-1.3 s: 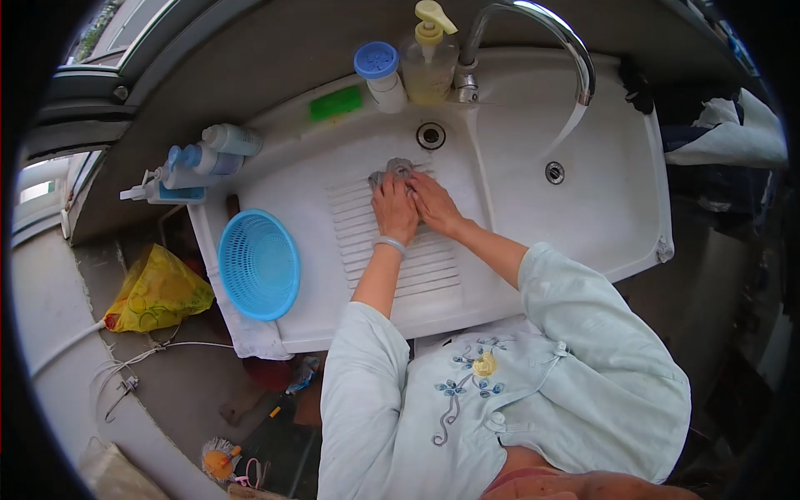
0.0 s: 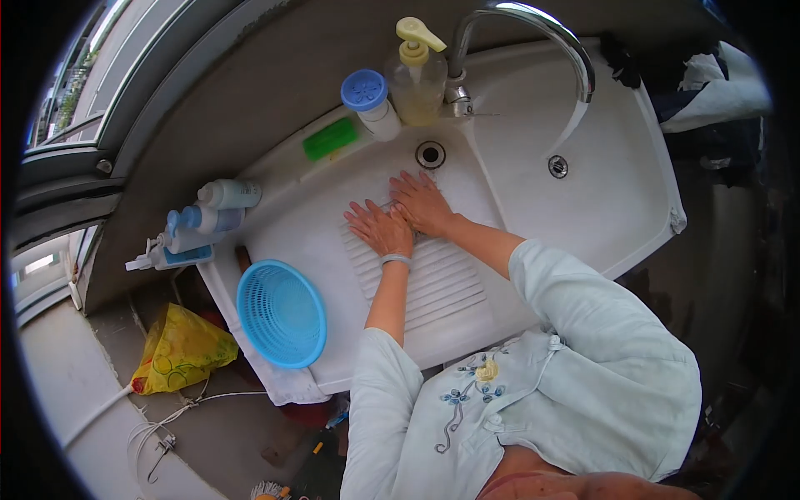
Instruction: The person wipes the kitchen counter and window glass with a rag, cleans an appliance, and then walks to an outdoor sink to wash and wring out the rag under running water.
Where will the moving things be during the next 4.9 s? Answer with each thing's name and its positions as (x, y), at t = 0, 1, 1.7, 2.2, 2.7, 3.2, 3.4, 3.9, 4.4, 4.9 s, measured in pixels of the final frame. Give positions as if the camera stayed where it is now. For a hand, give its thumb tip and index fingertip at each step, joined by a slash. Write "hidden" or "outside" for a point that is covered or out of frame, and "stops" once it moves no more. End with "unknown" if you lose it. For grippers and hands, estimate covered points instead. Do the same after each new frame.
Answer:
gray cloth rag: (391, 204) (556, 146) (576, 138) (581, 148) (543, 143) (556, 136) (540, 144) (550, 134) (538, 146) (573, 119)
left hand: (394, 209)/(368, 201) (543, 131)/(537, 120) (601, 197)/(597, 175) (610, 198)/(601, 182) (521, 120)/(538, 115) (517, 140)/(518, 132) (513, 157)/(508, 154) (540, 137)/(534, 129) (501, 114)/(498, 114) (550, 152)/(541, 128)
right hand: (403, 211)/(397, 194) (561, 130)/(553, 122) (573, 113)/(556, 108) (574, 106)/(553, 96) (575, 155)/(551, 120) (590, 116)/(568, 109) (572, 121)/(551, 121) (556, 119)/(545, 115) (545, 134)/(541, 123) (627, 108)/(616, 102)

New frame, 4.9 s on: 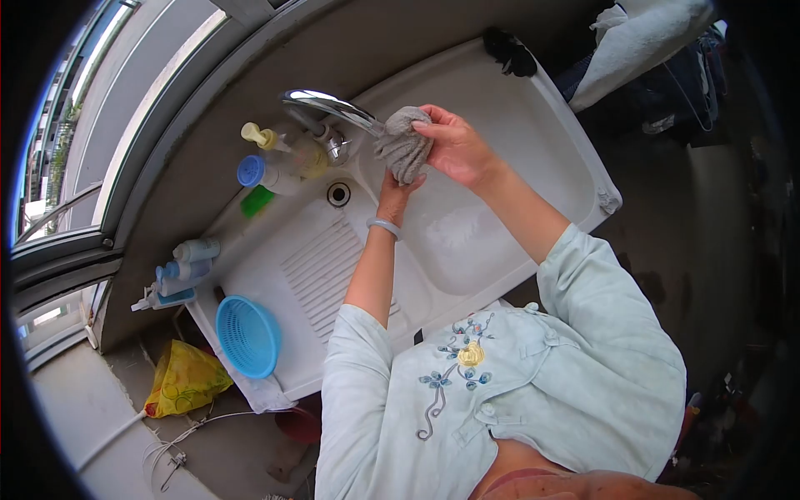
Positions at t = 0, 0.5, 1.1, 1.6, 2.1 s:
gray cloth rag: (404, 144) (445, 175) (508, 186) (501, 189) (461, 212)
left hand: (410, 174)/(403, 154) (429, 153)/(438, 154) (497, 148)/(506, 146) (514, 167)/(505, 161) (445, 178)/(451, 177)
right hand: (420, 123)/(412, 120) (468, 154)/(444, 156) (533, 182)/(503, 176) (486, 201)/(503, 190) (472, 196)/(450, 199)

